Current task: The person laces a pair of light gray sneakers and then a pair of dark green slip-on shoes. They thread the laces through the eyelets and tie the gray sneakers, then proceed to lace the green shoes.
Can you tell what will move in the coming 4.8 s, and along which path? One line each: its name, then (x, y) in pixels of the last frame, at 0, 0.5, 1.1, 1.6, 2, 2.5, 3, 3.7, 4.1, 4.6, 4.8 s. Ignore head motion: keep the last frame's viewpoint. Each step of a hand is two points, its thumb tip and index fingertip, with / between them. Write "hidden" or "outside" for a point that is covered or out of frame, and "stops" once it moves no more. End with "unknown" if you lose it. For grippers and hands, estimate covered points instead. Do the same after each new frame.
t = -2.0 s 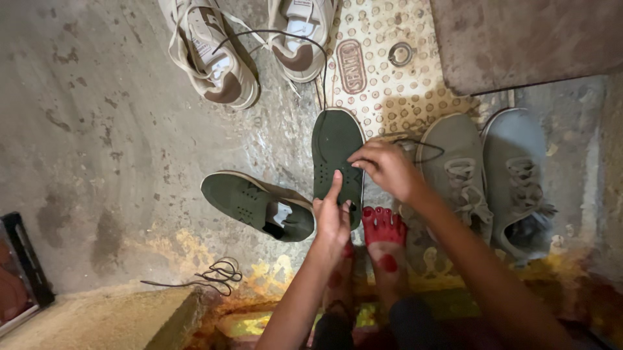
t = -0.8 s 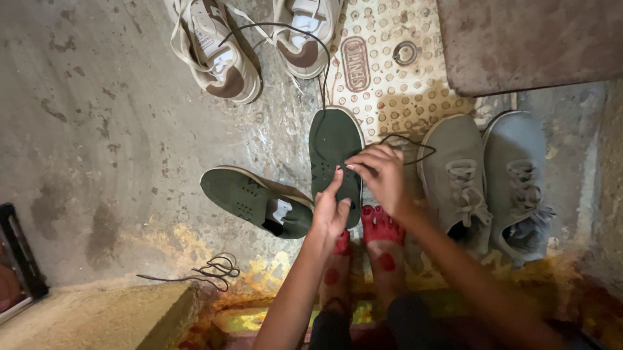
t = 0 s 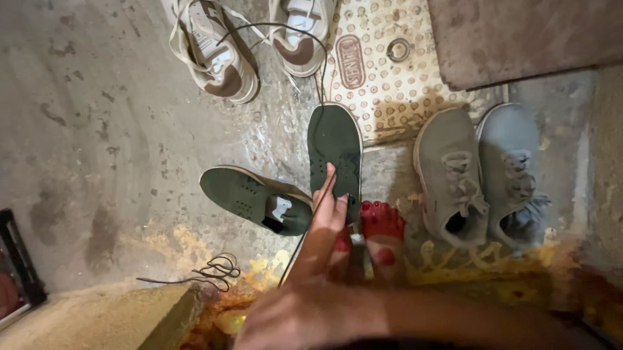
dark shoelace: (322, 100) (327, 107) (331, 118) (321, 104) (324, 108) (318, 110) (323, 113) (328, 170) (327, 170) (332, 163) (333, 163)
left hand: (333, 173)/(341, 173) (342, 195)/(335, 168) (337, 175)/(343, 177) (341, 197)/(341, 212) (318, 192)/(320, 189) (287, 186)/(288, 183) (338, 241)/(343, 240) (326, 186)/(337, 184) (335, 184)/(333, 177) (336, 184)/(335, 180) (335, 184)/(334, 183)
right hand: (264, 325)/(251, 329) (261, 306)/(247, 302) (444, 291)/(423, 283) (328, 339)/(313, 339) (338, 207)/(346, 178) (357, 205)/(344, 176) (337, 239)/(323, 211) (535, 192)/(505, 182) (419, 183)/(407, 175) (361, 172)/(362, 163) (361, 175)/(362, 167)

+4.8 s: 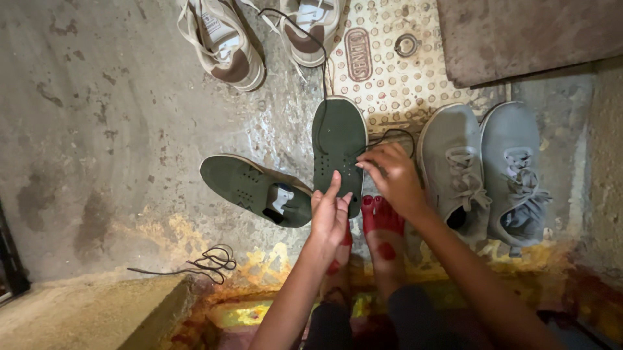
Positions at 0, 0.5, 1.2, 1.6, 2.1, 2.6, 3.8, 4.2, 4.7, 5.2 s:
dark green shoe: (339, 154) (338, 155) (333, 153) (339, 157) (337, 160) (341, 163) (329, 162) (332, 158) (331, 155) (330, 151)
dark shoelace: (335, 153) (335, 154) (330, 155) (333, 156) (335, 156) (338, 153) (358, 171) stops
left hand: (335, 175)/(333, 175) (337, 177)/(334, 178) (328, 178)/(335, 175) (330, 178)/(330, 183) (328, 176)/(331, 178) (332, 181)/(336, 177) (323, 160)/(310, 168) (330, 158)/(331, 156) (333, 153)/(334, 150) (331, 150)/(332, 147)
right hand: (362, 166)/(363, 157) (365, 164)/(364, 156) (341, 163)/(341, 158) (369, 147)/(369, 139) (360, 177)/(361, 173) (352, 147)/(357, 139) (451, 90)/(448, 83) (359, 140)/(351, 136) (349, 136)/(347, 132) (349, 137)/(345, 132)

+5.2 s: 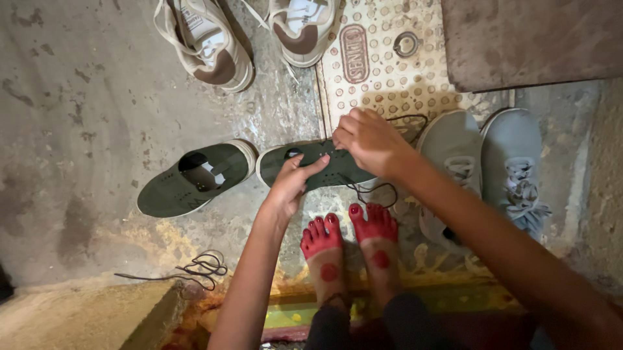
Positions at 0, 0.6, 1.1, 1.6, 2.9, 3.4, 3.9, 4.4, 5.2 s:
dark green shoe: (325, 165) (325, 164) (325, 166) (323, 166) (331, 146) (334, 146) (336, 148) (331, 150) (329, 150)
dark shoelace: (353, 184) (353, 185) (353, 186) (356, 181) (342, 139) (359, 143) (357, 137) (330, 137) (330, 144)
left hand: (327, 160)/(328, 156) (334, 169)/(332, 163) (332, 168)/(327, 160) (332, 167)/(330, 161) (319, 161)/(321, 155) (323, 171)/(323, 166) (327, 172)/(320, 171) (317, 166)/(329, 165) (313, 166)/(330, 164)
right hand: (346, 146)/(343, 141) (346, 155)/(343, 150) (341, 159)/(338, 154) (341, 148)/(335, 146) (342, 156)/(353, 143) (376, 199)/(380, 197) (368, 215)/(369, 211) (337, 159)/(335, 152) (337, 152)/(338, 142)

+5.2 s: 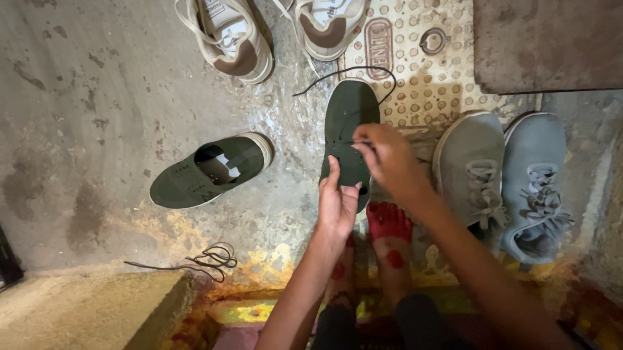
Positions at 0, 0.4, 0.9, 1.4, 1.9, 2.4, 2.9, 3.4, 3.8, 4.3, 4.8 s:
dark green shoe: (347, 142) (347, 136) (348, 141) (347, 141) (345, 140) (351, 138) (354, 149) (353, 145) (358, 155) (366, 168) (368, 172)
dark shoelace: (350, 136) (349, 126) (351, 137) (351, 137) (349, 135) (348, 131) (368, 135) (344, 132) (345, 147) (348, 162) (350, 162)
left hand: (329, 157)/(347, 156) (330, 160)/(339, 162) (325, 150)/(345, 147) (324, 150)/(339, 145) (325, 149)/(337, 149) (326, 151)/(344, 147) (332, 177)/(322, 180) (324, 118)/(314, 111) (329, 150)/(324, 146) (319, 165)/(311, 164) (314, 172)/(308, 168)
right hand: (358, 144)/(359, 134) (346, 156)/(338, 142) (346, 153)/(360, 135) (344, 150)/(356, 138) (339, 151)/(354, 143) (335, 139)/(337, 130) outside (350, 184)/(370, 156) (389, 184)/(382, 167) (378, 202)/(371, 171) (399, 127)/(388, 110)

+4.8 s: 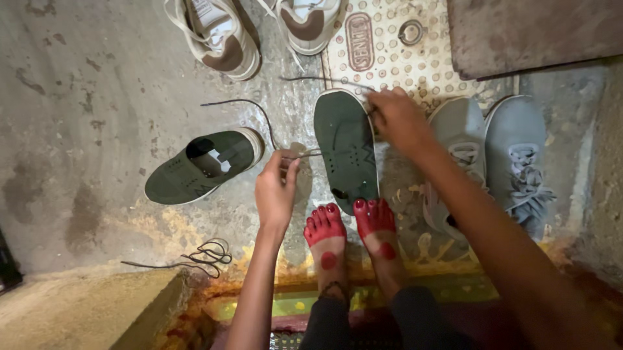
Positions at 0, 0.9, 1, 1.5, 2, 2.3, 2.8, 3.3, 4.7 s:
dark shoelace: (331, 151) (344, 153) (342, 154) (327, 158) (325, 160) (326, 159) (327, 159) (318, 151) (302, 162)
left hand: (296, 160)/(291, 158) (336, 216)/(332, 206) (355, 230)/(345, 198) (370, 282)/(367, 265) (368, 279)/(358, 258) (376, 289)/(374, 267) (232, 242)/(240, 229) (334, 212)/(337, 209) (322, 170)/(321, 169)
right hand: (375, 115)/(364, 100) (354, 206)/(359, 205) (357, 209)/(358, 206) (406, 284)/(382, 254) (401, 274)/(396, 263) (388, 287)/(375, 269) (384, 230)/(378, 219) (354, 196)/(341, 171) (353, 192)/(344, 176)

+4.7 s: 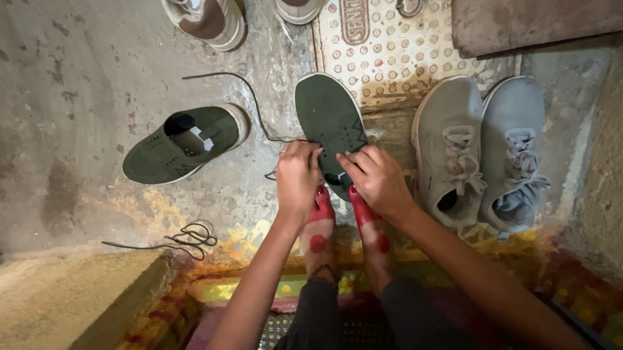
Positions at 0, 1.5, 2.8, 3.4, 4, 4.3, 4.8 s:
dark shoelace: (296, 139) (303, 134) (321, 142) (306, 134) stops
left hand: (317, 149)/(316, 147) (320, 148)/(319, 145) (286, 127)/(295, 117) (337, 144)/(333, 143) (335, 158)/(338, 149) (338, 152)/(338, 146) (335, 142)/(335, 142)
right hand: (349, 173)/(340, 155) (333, 152)/(334, 143) (363, 164)/(359, 134) (366, 161)/(357, 133) (363, 161)/(353, 135) (362, 160)/(353, 136) (362, 147)/(352, 129)

